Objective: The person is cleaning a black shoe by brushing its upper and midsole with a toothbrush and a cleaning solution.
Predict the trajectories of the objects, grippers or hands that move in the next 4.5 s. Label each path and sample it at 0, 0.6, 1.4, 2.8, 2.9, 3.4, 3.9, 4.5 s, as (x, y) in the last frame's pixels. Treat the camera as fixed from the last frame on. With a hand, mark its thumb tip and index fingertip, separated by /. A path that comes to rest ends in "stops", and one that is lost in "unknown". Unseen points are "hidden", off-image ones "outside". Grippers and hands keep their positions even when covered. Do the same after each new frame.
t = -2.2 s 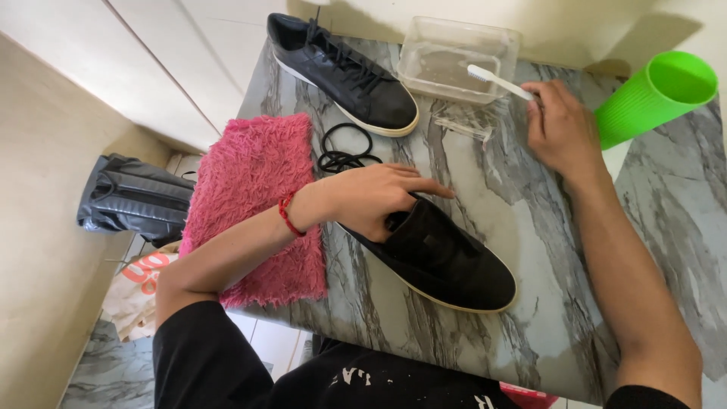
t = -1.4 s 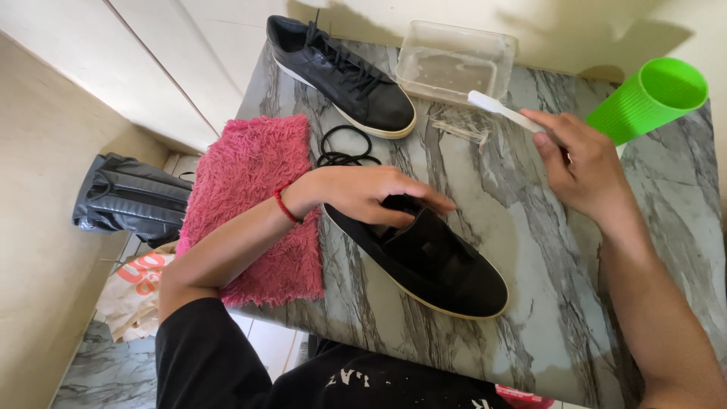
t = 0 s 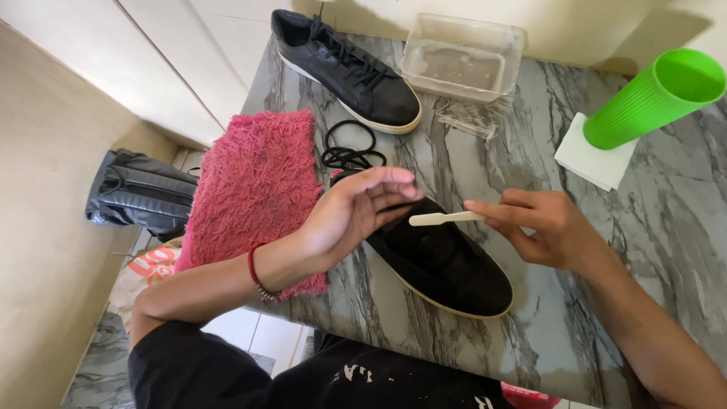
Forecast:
white toothbrush: (463, 216) (463, 211) (451, 239) (468, 221) (461, 246) (460, 234) (463, 227) (468, 216)
left hand: (383, 172)/(413, 177) (387, 189)/(411, 191) (394, 180)/(423, 189) (434, 178)/(444, 200) (432, 178)/(446, 200) (406, 169)/(430, 196) (417, 183)/(429, 201) (460, 179)/(426, 192)
right hand: (488, 221)/(468, 209) (492, 219)/(468, 210) (485, 232)/(459, 228) (498, 221)/(477, 215) (493, 233)/(470, 232) (493, 228)/(470, 223) (491, 222)/(470, 212) (498, 213)/(472, 205)

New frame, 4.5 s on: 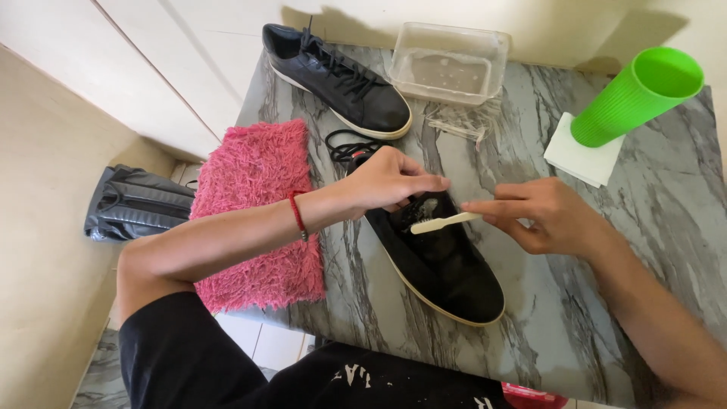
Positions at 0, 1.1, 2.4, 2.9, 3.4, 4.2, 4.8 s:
white toothbrush: (461, 217) (486, 177) (498, 194) (513, 198) (513, 191) (518, 188) (488, 184)
black shoe without laces: (432, 244) (446, 208) (460, 205) (459, 205) (467, 205) (457, 205) (454, 205)
left hand: (451, 181)/(418, 195) (434, 114)/(441, 151) (452, 137)/(467, 166) (446, 143)/(451, 154) (440, 169)/(482, 153) (427, 150)/(525, 129) (427, 176)/(502, 155)
right hand: (490, 213)/(464, 206) (504, 176)/(485, 165) (515, 194)/(502, 188) (528, 199)/(509, 188) (528, 194)/(510, 181) (532, 189)/(520, 183) (512, 187)/(494, 173)

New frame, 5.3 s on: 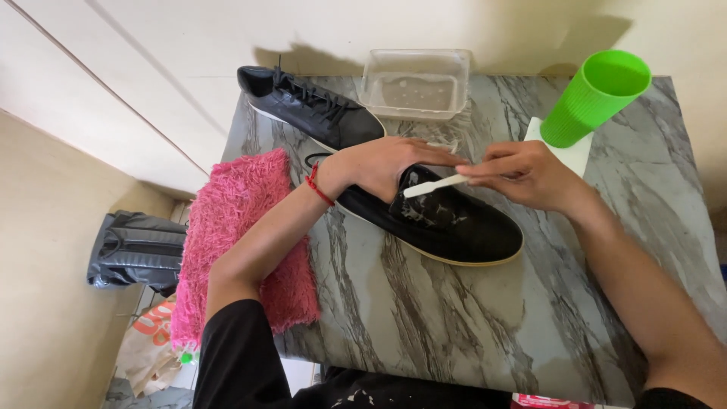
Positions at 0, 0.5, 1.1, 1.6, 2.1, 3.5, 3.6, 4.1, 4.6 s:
white toothbrush: (453, 180) (467, 191) (469, 206) (478, 206) (486, 202) (496, 194) (488, 197) (487, 175) (483, 198)
left hand: (411, 200)/(463, 164) (400, 185)/(475, 152) (407, 187)/(473, 146) (401, 181)/(472, 138) (408, 193)/(471, 133) (401, 179)/(474, 136) stops
right hand: (477, 186)/(460, 171) (489, 200)/(465, 184) (493, 211)/(469, 196) (505, 212)/(481, 201) (505, 204)/(482, 194) (511, 194)/(493, 182) (506, 199)/(488, 189) (502, 187)/(484, 174) (498, 200)/(478, 187)

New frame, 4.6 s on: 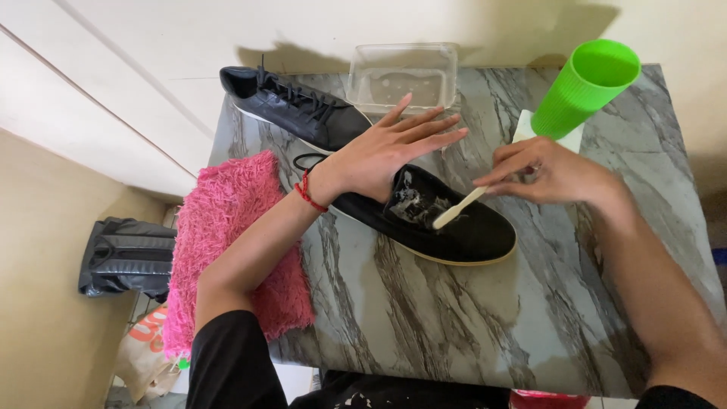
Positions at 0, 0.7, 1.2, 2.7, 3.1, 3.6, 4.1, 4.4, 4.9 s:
white toothbrush: (475, 194) (452, 175) (458, 197) (457, 200) (452, 204) (439, 198) (433, 175) (455, 190) (451, 170)
left hand: (393, 175)/(463, 132) (420, 184)/(462, 130) (397, 173)/(461, 130) (396, 181)/(461, 132) (406, 201)/(460, 132) (416, 206)/(459, 132) (424, 211)/(458, 132) (397, 191)/(459, 131) (396, 189)/(459, 130)
right hand: (490, 196)/(470, 184) (475, 182)/(457, 166) (480, 203)/(460, 189) (473, 203)/(453, 190) (479, 207)/(453, 194) (467, 202)/(444, 186) (458, 182)/(444, 166) (478, 194)/(456, 175) (474, 182)/(457, 165)

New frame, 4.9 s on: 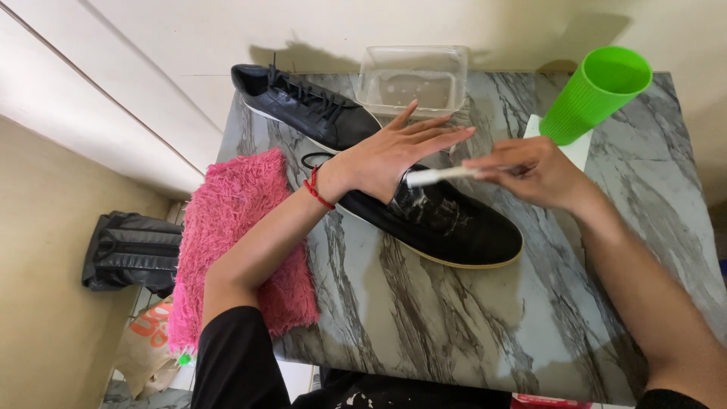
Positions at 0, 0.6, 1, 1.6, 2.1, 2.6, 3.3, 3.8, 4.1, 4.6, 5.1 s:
white toothbrush: (459, 172) (462, 182) (466, 198) (457, 187) (467, 193) (452, 198) (473, 203) (486, 208) (504, 210) (485, 198) (472, 199)
left hand: (403, 189)/(469, 132) (421, 199)/(470, 133) (404, 190)/(470, 132) (400, 186)/(469, 131) (400, 182)/(466, 131) (391, 178)/(469, 128) (415, 173)/(465, 123) (411, 156)/(459, 142) (416, 176)/(409, 160) (422, 153)/(475, 116) (422, 153)/(453, 138)
right hand: (482, 184)/(465, 167) (486, 191)/(469, 177) (490, 205)/(470, 191) (478, 201)/(462, 185) (495, 214)/(466, 187) (471, 219)/(452, 198) (490, 223)/(477, 201) (504, 229)/(491, 204) (520, 231)/(503, 209) (498, 216)/(491, 204) (488, 220)/(478, 201)

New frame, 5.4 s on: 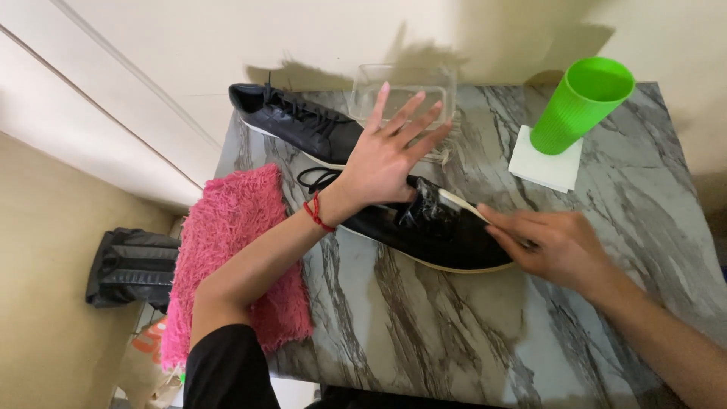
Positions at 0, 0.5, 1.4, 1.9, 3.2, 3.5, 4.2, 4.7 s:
white toothbrush: (477, 212) (495, 230) (487, 237) (481, 205) (466, 202) (469, 198) (465, 203) (452, 207)
left hand: (415, 186)/(453, 122) (417, 187)/(452, 124) (413, 189)/(457, 133) (413, 187)/(461, 137) (413, 179)/(465, 139) (411, 175)/(465, 139) (411, 170)/(462, 136) (422, 180)/(462, 136)
right hand: (492, 234)/(480, 212) (506, 247)/(496, 225) (510, 232)/(485, 231) (496, 218)/(479, 199) (476, 210)/(467, 198) (474, 210)/(468, 197) (472, 209)/(465, 195) (458, 211)/(453, 198)

